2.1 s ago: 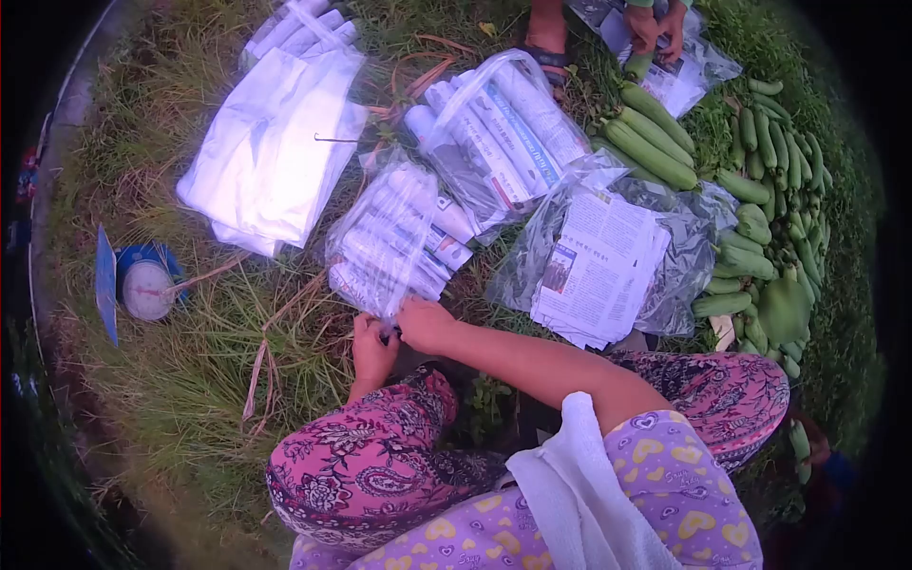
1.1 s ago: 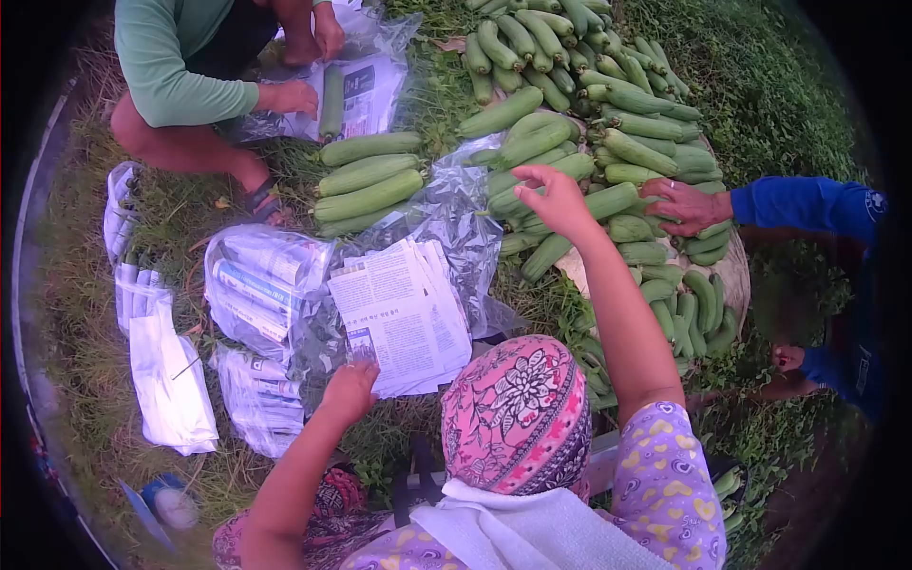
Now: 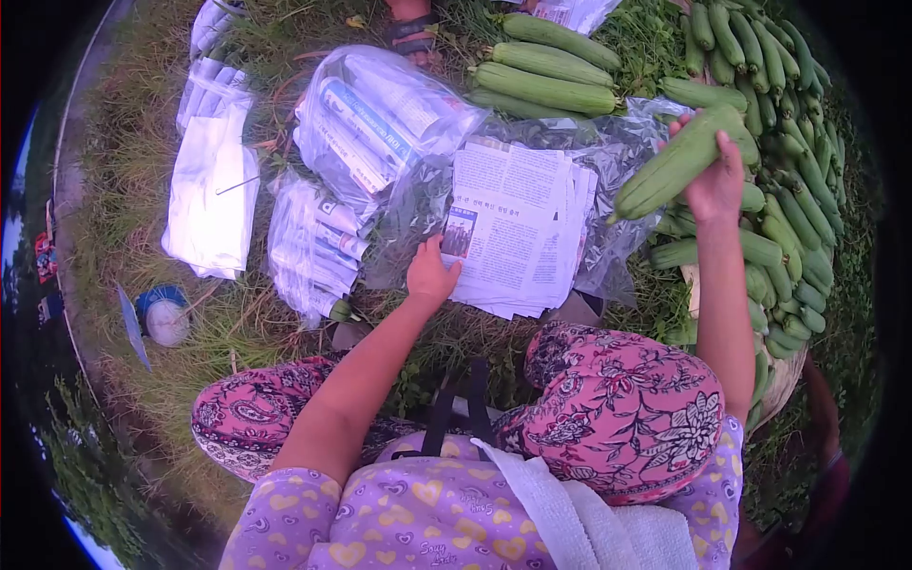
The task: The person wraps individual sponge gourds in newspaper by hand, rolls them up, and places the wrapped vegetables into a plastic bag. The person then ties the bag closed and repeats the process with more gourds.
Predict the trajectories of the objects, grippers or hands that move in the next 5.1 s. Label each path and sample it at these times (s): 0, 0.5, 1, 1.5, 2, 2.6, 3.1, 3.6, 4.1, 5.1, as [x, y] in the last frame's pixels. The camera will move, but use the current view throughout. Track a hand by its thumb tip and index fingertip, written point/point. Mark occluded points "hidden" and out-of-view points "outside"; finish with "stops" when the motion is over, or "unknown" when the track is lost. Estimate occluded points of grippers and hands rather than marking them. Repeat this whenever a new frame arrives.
green sponge gourd: [678, 161] [502, 215] [499, 220] [499, 220] [499, 220] [499, 220] [500, 226] [505, 225] [492, 213] [449, 190]
newspaper sheet with text columns: [506, 224] [506, 224] [495, 220] [497, 219] [499, 216] [501, 206] [500, 193] [505, 188] [497, 195] [419, 206]
left hand: [456, 264]/[437, 240] [454, 283]/[445, 266] [462, 286]/[456, 262] [465, 283]/[464, 257] [467, 281]/[464, 258] [456, 265]/[444, 237] [462, 247]/[464, 239] [467, 209]/[464, 195] [489, 215]/[492, 216] [433, 167]/[427, 160]
right hand: [720, 133]/[692, 114] [493, 230]/[481, 193] [494, 269]/[485, 257] [500, 266]/[496, 254] [491, 284]/[490, 266] [486, 269]/[486, 264] [504, 268]/[505, 263] [496, 244]/[489, 234] [495, 231]/[499, 205] [465, 187]/[459, 163]

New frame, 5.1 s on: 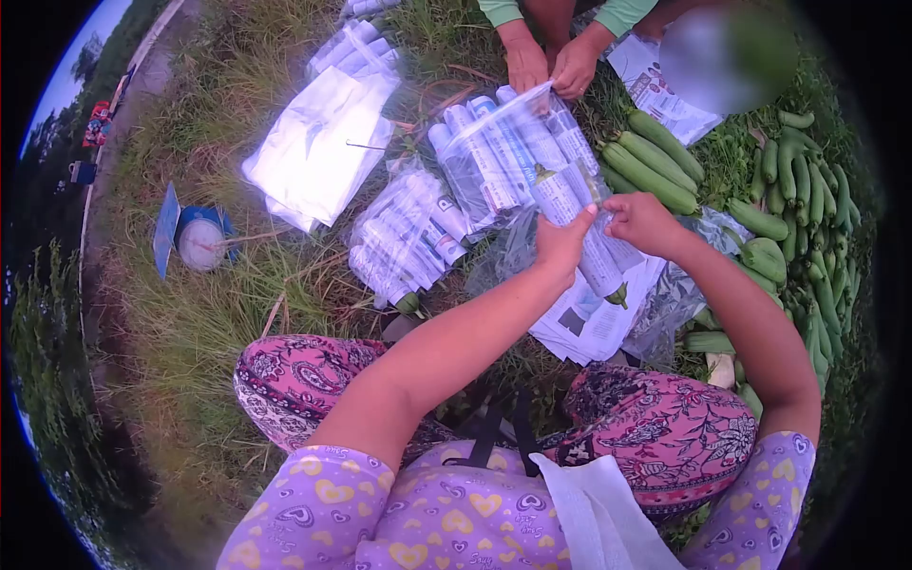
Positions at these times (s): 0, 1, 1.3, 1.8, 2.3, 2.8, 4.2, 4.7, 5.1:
green sponge gourd: [579, 234] [455, 270] hidden hidden hidden hidden hidden hidden hidden
green sponge gourd: hidden hidden hidden hidden hidden [828, 348] [585, 289] stops
newspaper sheet with text columns: [577, 232] [447, 268] hidden hidden hidden hidden hidden hidden hidden
newspaper sheet with photo of woman in blue: [596, 306] [596, 306] [596, 306] [596, 306] [596, 306] [596, 306] [596, 306] [596, 280] [604, 269]
left hand: [590, 207]/[577, 201] [425, 261]/[412, 217] [423, 262]/[421, 260] [407, 247]/[407, 215] [542, 325]/[569, 306] [538, 348]/[569, 327] [543, 328]/[560, 304] [547, 325]/[560, 308] [570, 310]/[569, 309]
right hand: [609, 232]/[605, 213] [449, 292]/[465, 268] [428, 260]/[438, 247] [548, 266]/[553, 247] [814, 329]/[818, 313] [820, 344]/[833, 341] [575, 357]/[580, 338] [586, 344]/[589, 340] [608, 334]/[610, 331]

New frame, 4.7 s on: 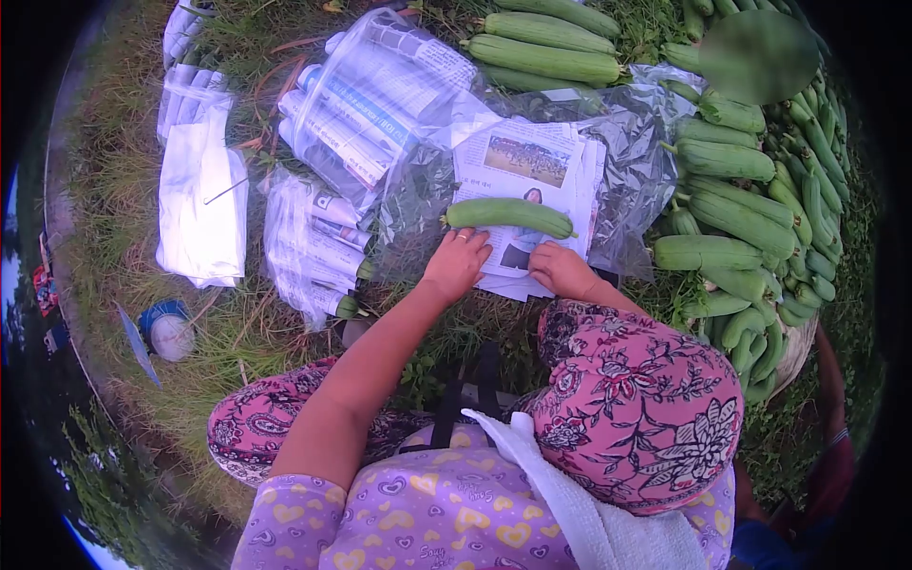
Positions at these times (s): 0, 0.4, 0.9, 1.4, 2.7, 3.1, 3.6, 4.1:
green sponge gourd: [509, 214] [509, 214] [521, 211] [515, 207] [312, 159] [334, 261] [374, 303] hidden
newspaper sheet with photo of woman in blue: [519, 199] [517, 189] [526, 175] [522, 176] [321, 152] [332, 273] [360, 313] hidden
clear plastic bag of short wrapped gourds: [314, 245] [314, 245] [314, 245] [314, 245] [314, 245] [306, 258] [332, 231] [322, 237]
left hand: [479, 273]/[487, 249] [493, 254]/[491, 252] [500, 212]/[500, 208] [492, 239]/[483, 236] [234, 181]/[256, 159] [253, 314]/[246, 291] [309, 296]/[301, 291] [301, 310]/[299, 306]
right hand: [534, 277]/[537, 272] [551, 264]/[552, 261] [517, 251]/[512, 244] [512, 219]/[508, 199] [294, 246]/[310, 190] [311, 300]/[311, 272] [354, 323]/[360, 296] [308, 299]/[309, 284]

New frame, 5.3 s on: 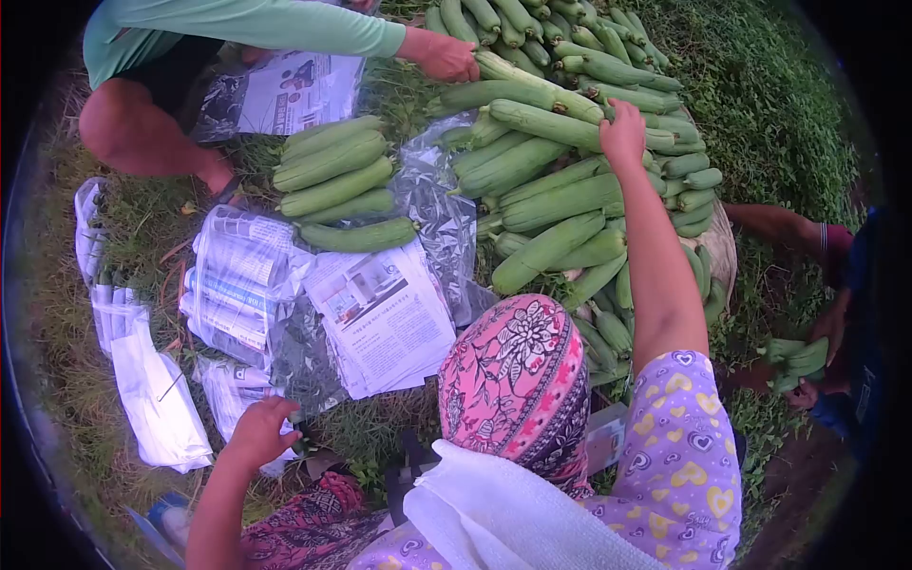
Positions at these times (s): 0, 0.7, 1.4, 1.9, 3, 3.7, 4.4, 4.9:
curved green sponge gourd: hidden hidden [346, 276] [373, 315] stops
left hand: [296, 438]/[293, 411] [364, 421]/[363, 400] [375, 390]/[370, 371] [378, 386]/[373, 362] [354, 374]/[347, 380] [373, 381]/[369, 376] [373, 370]/[371, 368] [366, 366]/[368, 365]
right hand: [609, 114]/[612, 97] [610, 107]/[609, 107] [404, 241]/[394, 253] [412, 293]/[416, 293] [412, 353]/[406, 347] [380, 356]/[373, 351] [374, 365]/[362, 357] [371, 363]/[360, 355]

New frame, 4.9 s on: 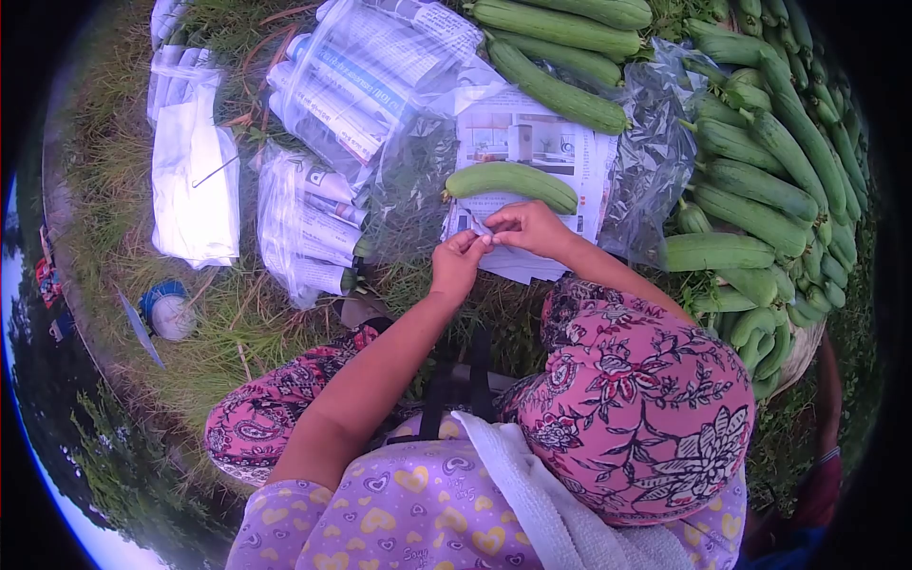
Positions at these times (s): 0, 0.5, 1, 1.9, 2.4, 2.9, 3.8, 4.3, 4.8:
right hand: [497, 241]/[488, 225] [496, 240]/[487, 224] [496, 237]/[486, 224] [482, 224]/[481, 220] [481, 221]/[478, 217] [474, 213]/[484, 218] [481, 212]/[484, 213] stops

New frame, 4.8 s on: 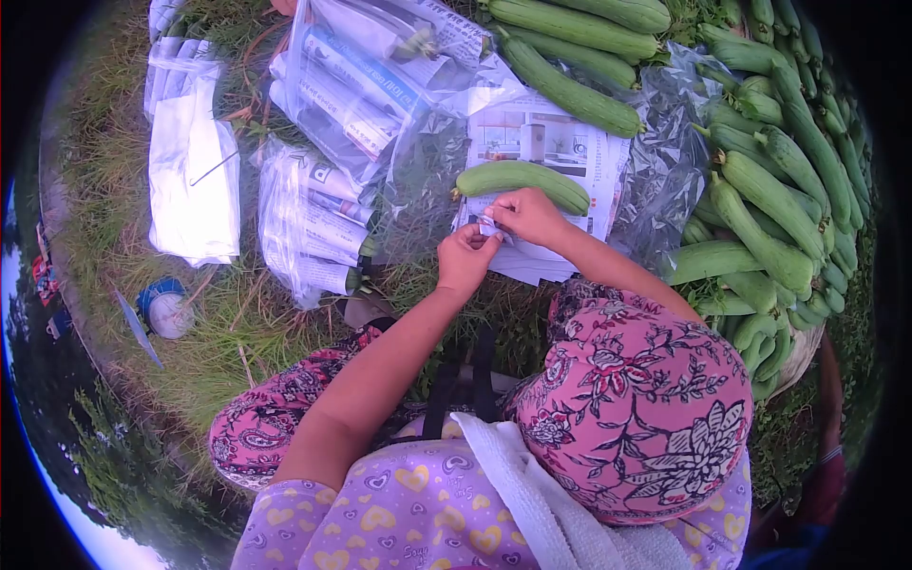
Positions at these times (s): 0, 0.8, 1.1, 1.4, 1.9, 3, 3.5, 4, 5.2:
curved green sponge gourd: [523, 178] [523, 178] [522, 180] [524, 196] [527, 184] [440, 86] [437, 127] [462, 153] [395, 179]
newspaper sheet with photo of room interior: [530, 187] [538, 167] [534, 166] [535, 165] [532, 160] [335, 156] [380, 183] [434, 186] [369, 202]
left hand: [500, 236]/[491, 234] [472, 225]/[473, 214] [463, 232]/[469, 224] [472, 221]/[469, 215] [480, 183]/[464, 173] [371, 205]/[377, 139] [365, 178]/[369, 155] [436, 166]/[444, 163] [331, 191]/[318, 179]
right hand: [488, 216]/[496, 220] [496, 201]/[494, 179] [547, 205]/[539, 161] [548, 215]/[539, 175] [537, 215]/[526, 194] [420, 237]/[392, 166] [378, 176]/[386, 104] [452, 224]/[445, 170] [374, 226]/[383, 180]

